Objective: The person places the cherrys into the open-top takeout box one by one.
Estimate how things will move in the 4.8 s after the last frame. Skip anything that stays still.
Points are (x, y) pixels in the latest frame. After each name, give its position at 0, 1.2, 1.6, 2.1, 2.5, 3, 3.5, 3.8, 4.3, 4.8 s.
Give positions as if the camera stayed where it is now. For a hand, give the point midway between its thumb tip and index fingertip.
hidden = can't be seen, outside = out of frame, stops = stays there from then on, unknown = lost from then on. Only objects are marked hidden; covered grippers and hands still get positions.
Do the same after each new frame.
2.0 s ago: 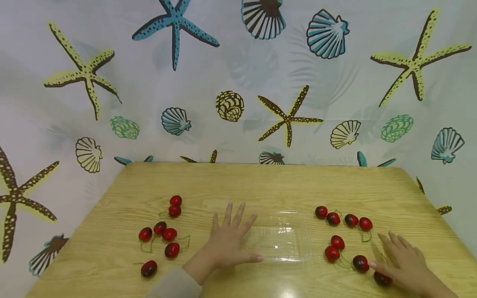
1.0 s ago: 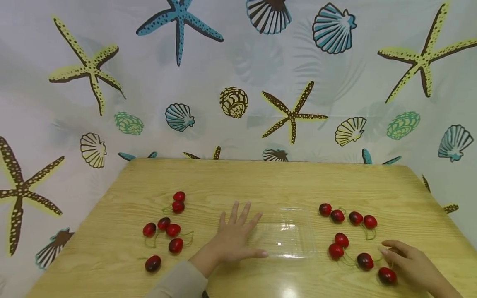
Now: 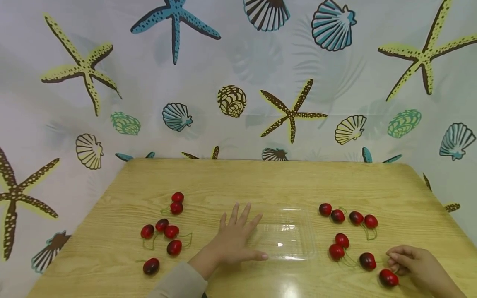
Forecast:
pair of red cherries: (378, 270) (365, 256) (354, 249) (337, 242) (323, 237) (309, 234) (301, 234) (294, 234) (291, 236) (287, 240)
right hand: (362, 245) (349, 228) (341, 222) (325, 216) (312, 213) (300, 210) (291, 210) (285, 211) (280, 214) (276, 217)

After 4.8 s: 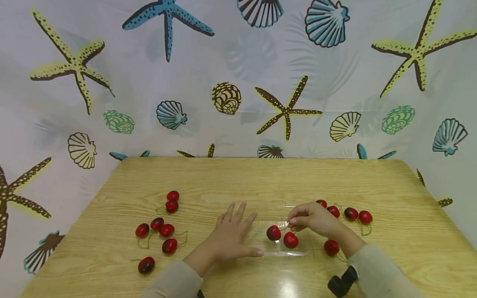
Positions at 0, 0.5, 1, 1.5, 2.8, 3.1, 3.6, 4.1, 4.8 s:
right hand: (271, 214) (267, 220) (265, 221) (263, 218) (270, 206) (278, 206) (291, 205) (302, 210) (319, 220)

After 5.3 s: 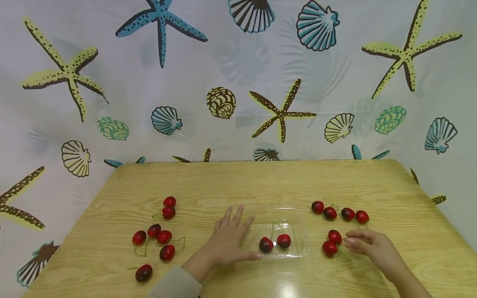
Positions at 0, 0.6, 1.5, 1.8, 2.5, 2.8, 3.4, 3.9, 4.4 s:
pair of red cherries: (332, 243) (332, 243) (332, 243) (332, 243) (329, 241) (328, 241) (328, 236) (327, 227) (323, 222)
right hand: (324, 226) (332, 237) (324, 245) (322, 245) (321, 241) (321, 239) (320, 233) (319, 227) (317, 223)

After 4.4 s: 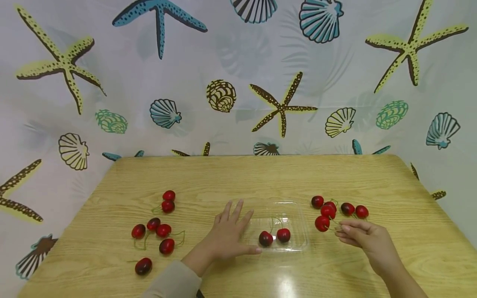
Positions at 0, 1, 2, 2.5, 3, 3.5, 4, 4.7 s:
pair of red cherries: (325, 218) (291, 217) (276, 218) (273, 220) (270, 222) stops
right hand: (317, 218) (286, 214) (271, 209) (267, 210) (263, 211) (264, 215) (267, 214) (278, 205)

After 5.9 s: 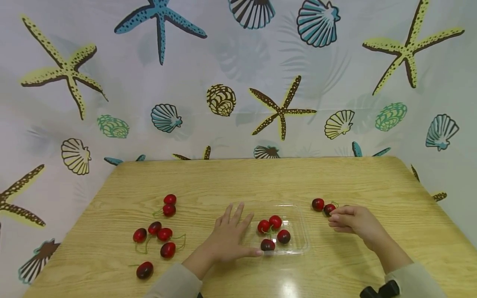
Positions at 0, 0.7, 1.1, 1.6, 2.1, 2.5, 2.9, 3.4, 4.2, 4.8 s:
pair of red cherries: (355, 213) (355, 213) (355, 213) (355, 213) (355, 213) (355, 213) (355, 214) (356, 214) (356, 206) (341, 202)
right hand: (311, 207) (324, 216) (332, 220) (341, 222) (342, 221) (340, 220) (340, 221) (344, 217) (341, 206) (330, 202)

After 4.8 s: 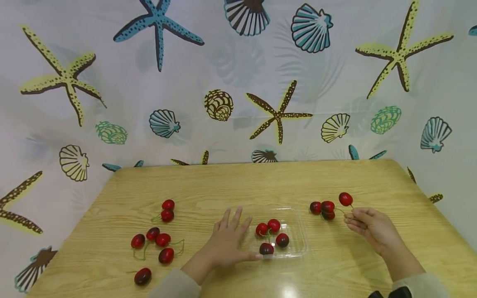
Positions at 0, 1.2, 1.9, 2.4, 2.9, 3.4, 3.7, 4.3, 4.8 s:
pair of red cherries: (337, 204) (292, 214) (278, 222) (272, 229) (270, 229) (268, 230) (267, 230) (271, 236) (271, 236)
right hand: (327, 204) (289, 211) (275, 217) (271, 218) (269, 219) (267, 221) (268, 219) (274, 213) (284, 207)

